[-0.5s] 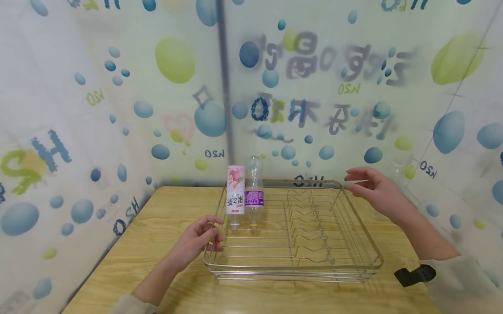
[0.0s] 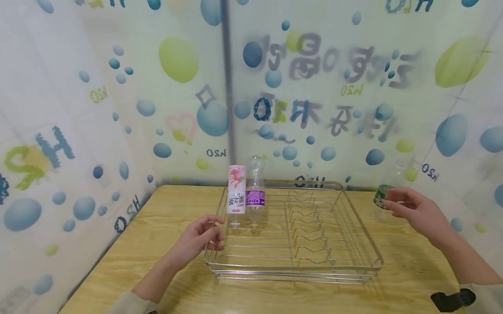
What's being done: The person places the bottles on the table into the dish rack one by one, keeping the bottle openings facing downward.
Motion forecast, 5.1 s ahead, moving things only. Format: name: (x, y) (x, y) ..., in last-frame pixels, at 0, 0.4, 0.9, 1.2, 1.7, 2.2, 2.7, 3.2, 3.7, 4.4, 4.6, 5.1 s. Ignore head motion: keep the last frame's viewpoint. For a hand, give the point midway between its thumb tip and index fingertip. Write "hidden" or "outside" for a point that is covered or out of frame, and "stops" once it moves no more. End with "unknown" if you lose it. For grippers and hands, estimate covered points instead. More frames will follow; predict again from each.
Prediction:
clear plastic bottle with green label: (389, 191) (389, 191) (389, 191) (389, 191) (389, 191) (391, 191) (393, 179) (383, 160) (345, 164) (312, 179) (309, 185) (302, 193)
right hand: (381, 198) (400, 198) (400, 194) (396, 191) (388, 194) (389, 196) (391, 184) (378, 169) (346, 173) (317, 188) (312, 192) (306, 198)

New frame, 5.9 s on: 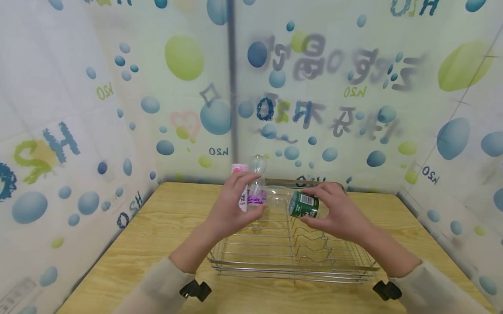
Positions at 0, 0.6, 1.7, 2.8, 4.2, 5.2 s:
clear plastic bottle with green label: (296, 202) (289, 206) (279, 194) (281, 198) (284, 199) (294, 198)
left hand: (260, 193) (275, 207) (265, 203) (273, 208) (258, 212) (220, 222)
right hand: (299, 206) (292, 207) (302, 187) (285, 182) (285, 183) (297, 182)

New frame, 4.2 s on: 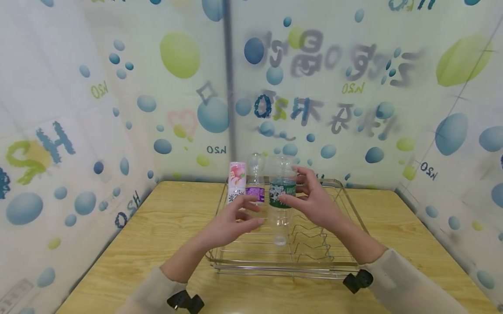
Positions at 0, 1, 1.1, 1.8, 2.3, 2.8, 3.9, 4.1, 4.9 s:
clear plastic bottle with green label: (282, 197) (292, 196) (293, 196) (286, 181) (282, 169) (278, 166) (277, 179) (276, 182) (277, 186)
left hand: (256, 210) (218, 220) (219, 222) (221, 224) stops
right hand: (283, 181) (295, 180) (295, 180) (287, 165) (283, 152) (280, 151) (277, 165) (275, 168) (275, 174)

